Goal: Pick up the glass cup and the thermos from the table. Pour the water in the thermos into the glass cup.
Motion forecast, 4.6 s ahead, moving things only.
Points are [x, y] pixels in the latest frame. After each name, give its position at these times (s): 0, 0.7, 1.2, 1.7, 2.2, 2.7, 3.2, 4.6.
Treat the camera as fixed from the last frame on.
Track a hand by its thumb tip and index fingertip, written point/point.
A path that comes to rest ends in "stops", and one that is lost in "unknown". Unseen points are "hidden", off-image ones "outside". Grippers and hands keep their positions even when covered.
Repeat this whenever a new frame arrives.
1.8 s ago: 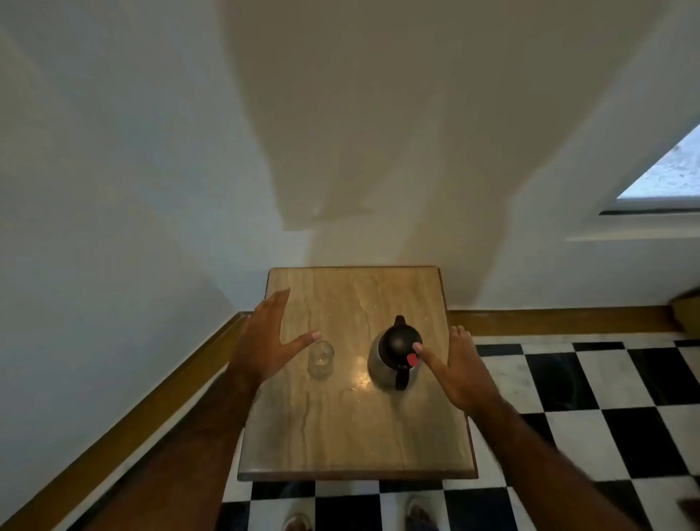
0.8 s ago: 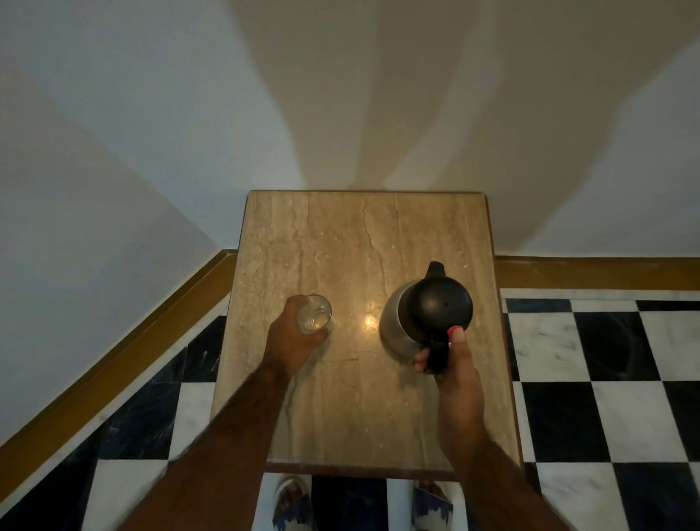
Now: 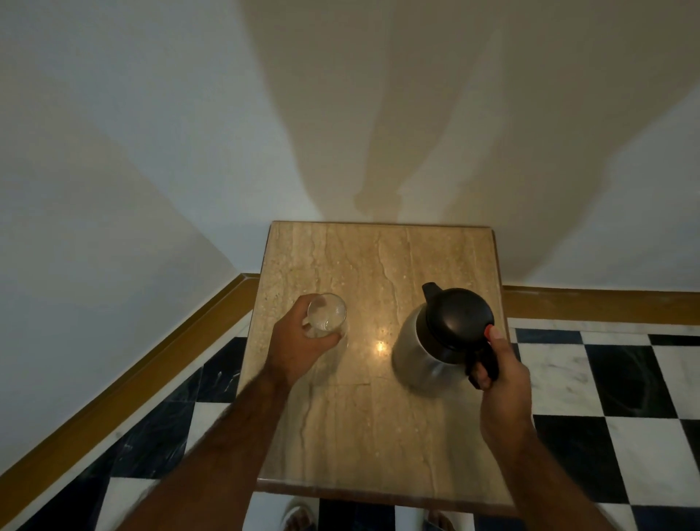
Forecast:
clear glass cup: [325, 317] [245, 72] hidden hidden hidden hidden hidden hidden
left hand: [346, 331]/[328, 300] [310, 115]/[244, 11] unknown

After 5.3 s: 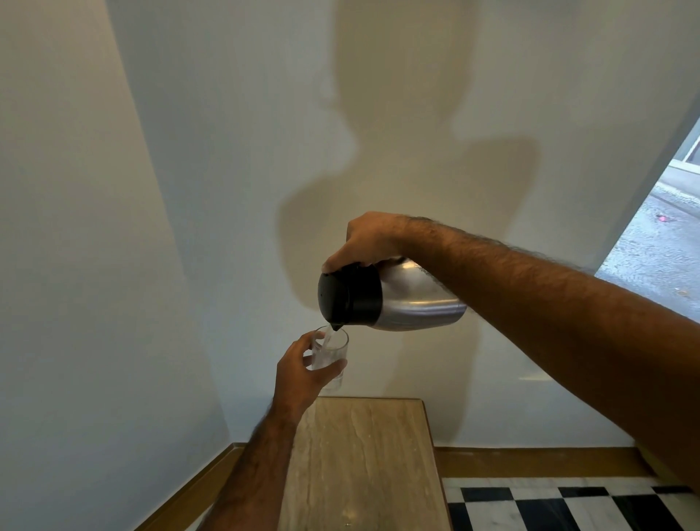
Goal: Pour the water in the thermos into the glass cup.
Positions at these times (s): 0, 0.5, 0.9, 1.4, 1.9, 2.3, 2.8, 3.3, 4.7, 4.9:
steel thermos with black lid: [389, 296] [387, 296] [385, 292] [384, 291] [384, 292] [383, 292] [382, 293] [381, 294] [375, 297] [374, 299]
right hand: [321, 266]/[353, 263] [320, 267]/[353, 266] [319, 264]/[352, 262] [317, 262]/[350, 260] [317, 265]/[349, 263] [317, 265]/[348, 262] [317, 267]/[350, 264] [314, 268]/[346, 265] [311, 274]/[342, 270] [310, 275]/[341, 271]

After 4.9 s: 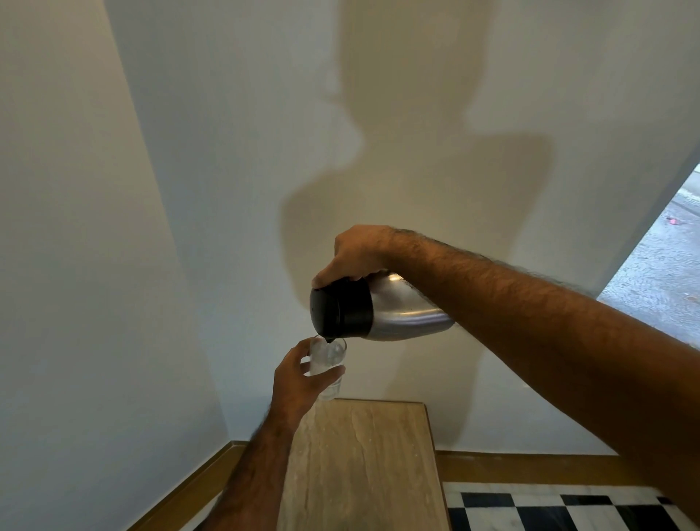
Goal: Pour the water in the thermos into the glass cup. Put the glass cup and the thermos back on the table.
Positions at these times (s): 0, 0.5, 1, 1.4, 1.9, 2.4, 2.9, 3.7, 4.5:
clear glass cup: [327, 366] [325, 365] [327, 362] [329, 361] [330, 378] [331, 420] [325, 462] [321, 483] [322, 484]
steel thermos with black lid: [381, 308] [383, 310] [391, 328] [384, 336] [388, 354] [383, 403] [386, 435] [379, 459] [379, 468]
left hand: [340, 363]/[320, 341] [337, 364]/[316, 339] [341, 360]/[321, 338] [345, 362]/[324, 342] [346, 383]/[325, 365] [347, 425]/[328, 406] [338, 471]/[324, 450] [332, 493]/[320, 473] [337, 494]/[317, 470]
right hand: [313, 280]/[346, 277] [318, 277]/[354, 277] [341, 269]/[368, 289] [406, 260]/[411, 306] [420, 331]/[410, 358] [412, 393]/[401, 408] [411, 429]/[398, 441] [402, 461]/[391, 471] [404, 479]/[395, 482]

